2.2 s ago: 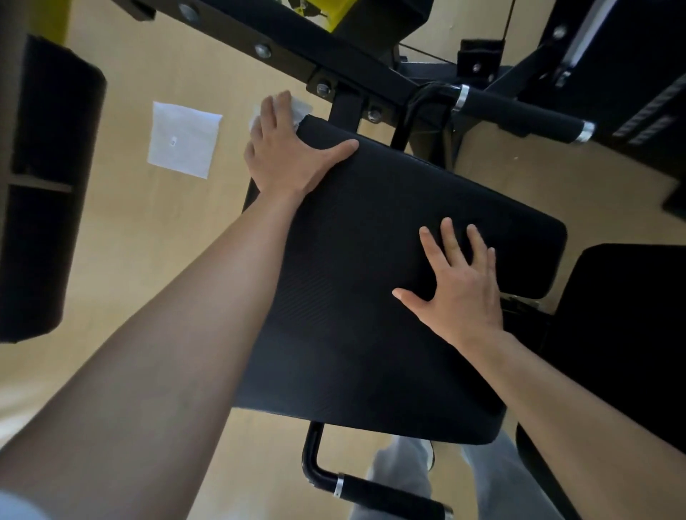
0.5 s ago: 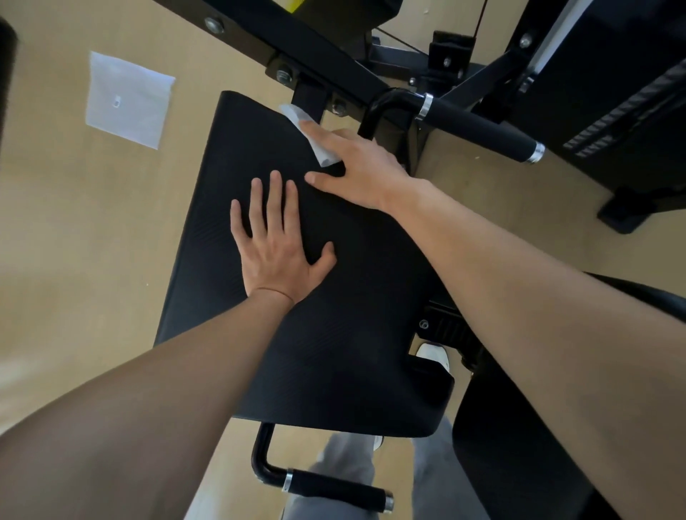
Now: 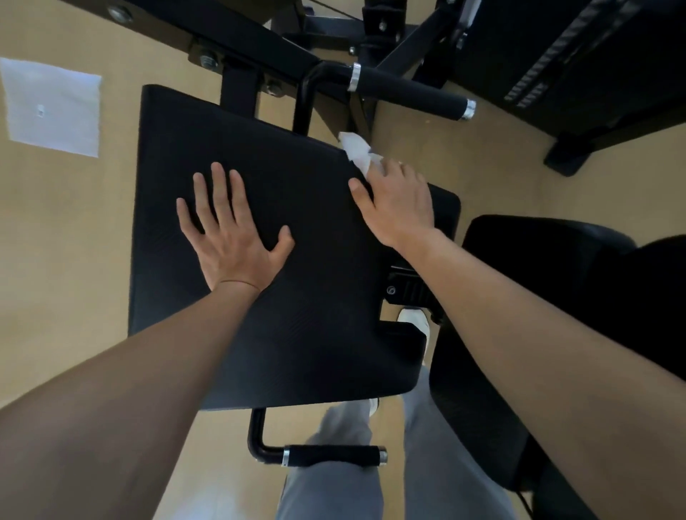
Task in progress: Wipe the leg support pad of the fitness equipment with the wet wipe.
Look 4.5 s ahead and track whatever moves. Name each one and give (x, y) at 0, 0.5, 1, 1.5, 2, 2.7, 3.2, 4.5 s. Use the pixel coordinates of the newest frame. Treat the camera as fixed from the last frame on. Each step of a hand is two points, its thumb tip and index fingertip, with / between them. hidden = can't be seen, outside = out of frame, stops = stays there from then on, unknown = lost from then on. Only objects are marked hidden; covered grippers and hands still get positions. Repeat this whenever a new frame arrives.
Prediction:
white wet wipe: (361, 154) (424, 205) (388, 187) (446, 202) (413, 252) (371, 327) (376, 327) (378, 402)
left hand: (281, 226)/(227, 173) (283, 224)/(228, 171) (283, 224)/(232, 172) (348, 290)/(355, 232) (348, 288)/(351, 232) (342, 287)/(339, 238) (319, 370)/(304, 329) (319, 400)/(320, 375)
right hand: (353, 181)/(369, 163) (370, 223)/(419, 198) (350, 214)/(364, 180) (414, 202)/(443, 184) (367, 266)/(414, 240) (360, 365)/(374, 321) (357, 361)/(380, 322) (390, 397)/(384, 398)

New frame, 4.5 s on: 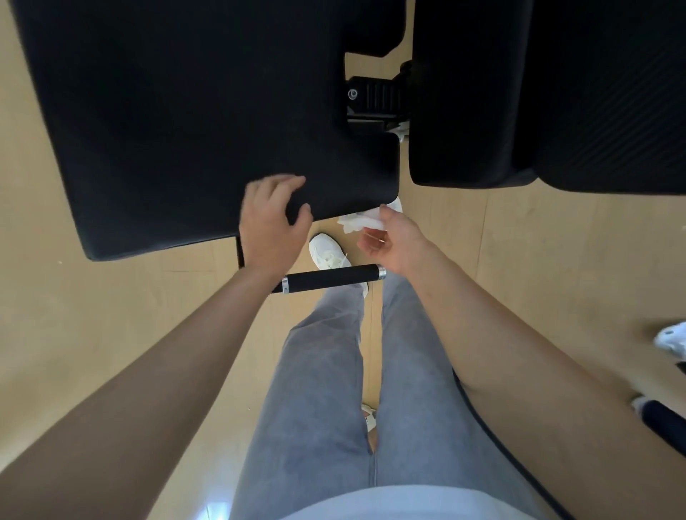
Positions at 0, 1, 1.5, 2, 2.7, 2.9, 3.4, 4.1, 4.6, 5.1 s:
white wet wipe: (364, 220) (345, 215) (282, 229) (303, 225) (255, 232) (253, 233) (217, 233) (87, 237) (63, 83) (152, 202)
left hand: (302, 204)/(298, 179) (322, 222)/(333, 220) (261, 235)/(269, 229) (294, 217)/(301, 228) (253, 235)/(256, 237) (276, 247)/(266, 240) (213, 231)/(203, 241) (93, 248)/(83, 225) (73, 84)/(31, 47) (194, 201)/(152, 180)
right hand: (375, 206)/(369, 217) (360, 219)/(356, 206) (299, 231)/(297, 218) (313, 221)/(317, 225) (280, 220)/(271, 228) (287, 227)/(278, 235) (270, 202)/(244, 164) (230, 199)/(183, 109) (268, 169)/(225, 104) (272, 164)/(233, 99)

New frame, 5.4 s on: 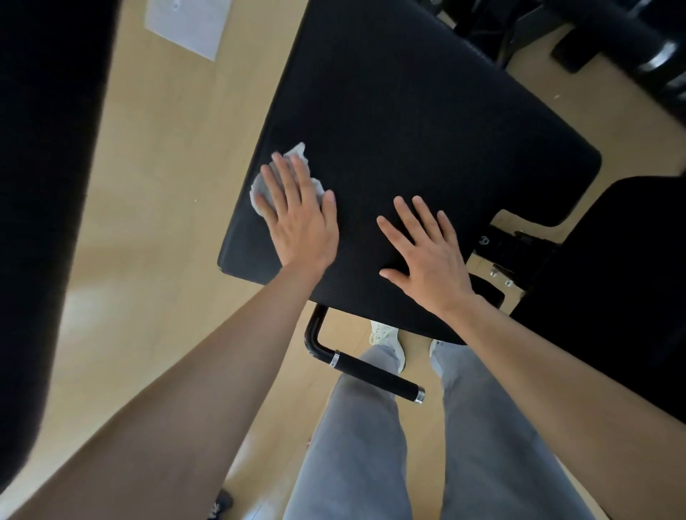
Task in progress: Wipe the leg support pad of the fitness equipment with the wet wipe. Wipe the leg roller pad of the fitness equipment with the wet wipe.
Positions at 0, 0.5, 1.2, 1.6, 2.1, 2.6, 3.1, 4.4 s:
white wet wipe: (285, 184) (339, 228) (379, 88) (400, 220) (395, 304) (377, 415) outside outside
left hand: (320, 189)/(288, 160) (319, 241)/(327, 216) (366, 118)/(373, 80) (373, 253)/(390, 217) (372, 318)/(379, 317) (360, 383)/(372, 385) outside outside
right hand: (385, 267)/(387, 212) (371, 248)/(366, 225) (395, 133)/(393, 79) (418, 261)/(416, 218) (416, 334)/(409, 319) (408, 439)/(419, 420) outside outside

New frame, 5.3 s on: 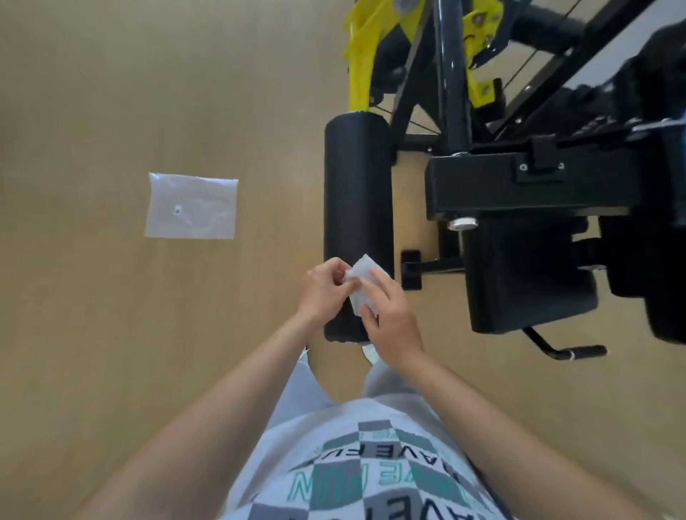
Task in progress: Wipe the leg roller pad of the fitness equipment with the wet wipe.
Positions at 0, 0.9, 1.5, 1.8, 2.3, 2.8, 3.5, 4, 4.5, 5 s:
white wet wipe: (366, 283) (369, 242) (358, 192) (353, 147) (361, 251) (372, 271) (365, 119) (364, 229) (371, 154) (366, 279)
left hand: (356, 280)/(351, 280) (364, 149)/(366, 113) (332, 135)/(347, 114) (310, 128)/(338, 117) (345, 125)/(367, 104) (378, 136)/(389, 123) (336, 106)/(356, 116) (367, 119)/(388, 118) (367, 120)/(387, 121) (362, 180)/(399, 174)
right hand: (368, 303)/(366, 277) (353, 267)/(376, 237) (336, 198)/(360, 187) (329, 152)/(361, 142) (333, 246)/(369, 250) (354, 267)/(381, 278) (337, 124)/(372, 120) (347, 210)/(372, 238) (344, 141)/(376, 153) (349, 261)/(376, 280)

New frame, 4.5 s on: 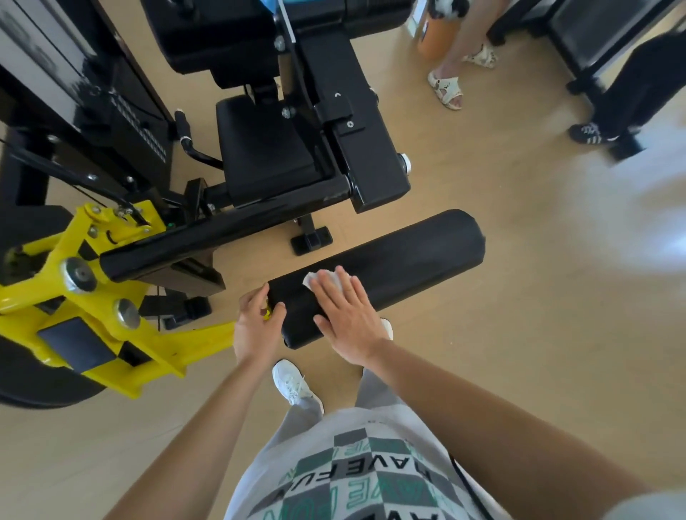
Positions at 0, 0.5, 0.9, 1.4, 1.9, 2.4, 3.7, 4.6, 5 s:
white wet wipe: (322, 282) (437, 241) (450, 236) (418, 248) (421, 243) (410, 245) (347, 274) (317, 281) (333, 277)
left hand: (279, 303)/(266, 284) (351, 280)/(321, 251) (354, 289)/(323, 260) (352, 303)/(325, 267) (345, 311)/(327, 275) (295, 281)/(280, 265) (270, 317)/(269, 288) (267, 327)/(270, 303) (272, 331)/(276, 316)
right hand: (318, 314)/(317, 278) (428, 262)/(433, 233) (435, 254)/(442, 227) (414, 274)/(416, 240) (410, 262)/(412, 235) (409, 268)/(403, 240) (332, 307)/(332, 270) (306, 317)/(302, 278) (335, 304)/(324, 275)

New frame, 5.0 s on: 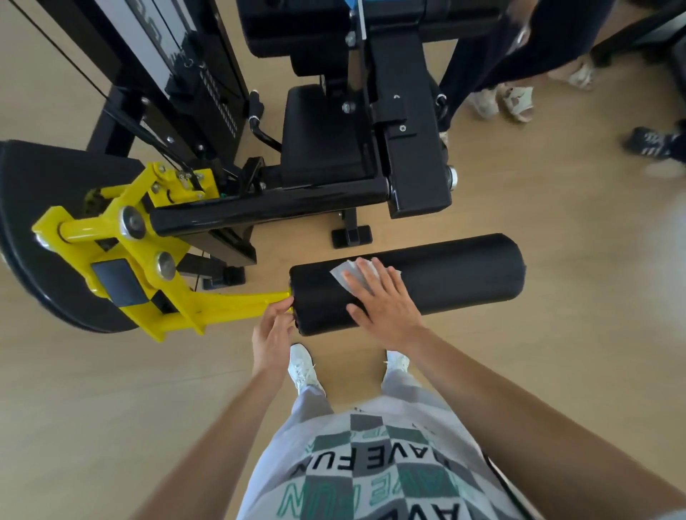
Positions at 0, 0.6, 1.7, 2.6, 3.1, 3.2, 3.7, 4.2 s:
white wet wipe: (356, 276) (413, 268) (432, 266) (466, 256) (462, 258) (442, 260) (477, 253) (456, 256)
left hand: (286, 313)/(294, 300) (365, 286)/(344, 256) (357, 309)/(347, 288) (390, 299)/(369, 265) (357, 280)/(334, 260) (357, 280)/(334, 259) (358, 282)/(335, 260) (355, 286)/(333, 263)
right hand: (352, 302)/(348, 272) (394, 292)/(399, 258) (421, 293)/(424, 258) (456, 277)/(461, 244) (435, 279)/(448, 246) (417, 285)/(428, 250) (448, 266)/(461, 241) (443, 277)/(451, 244)

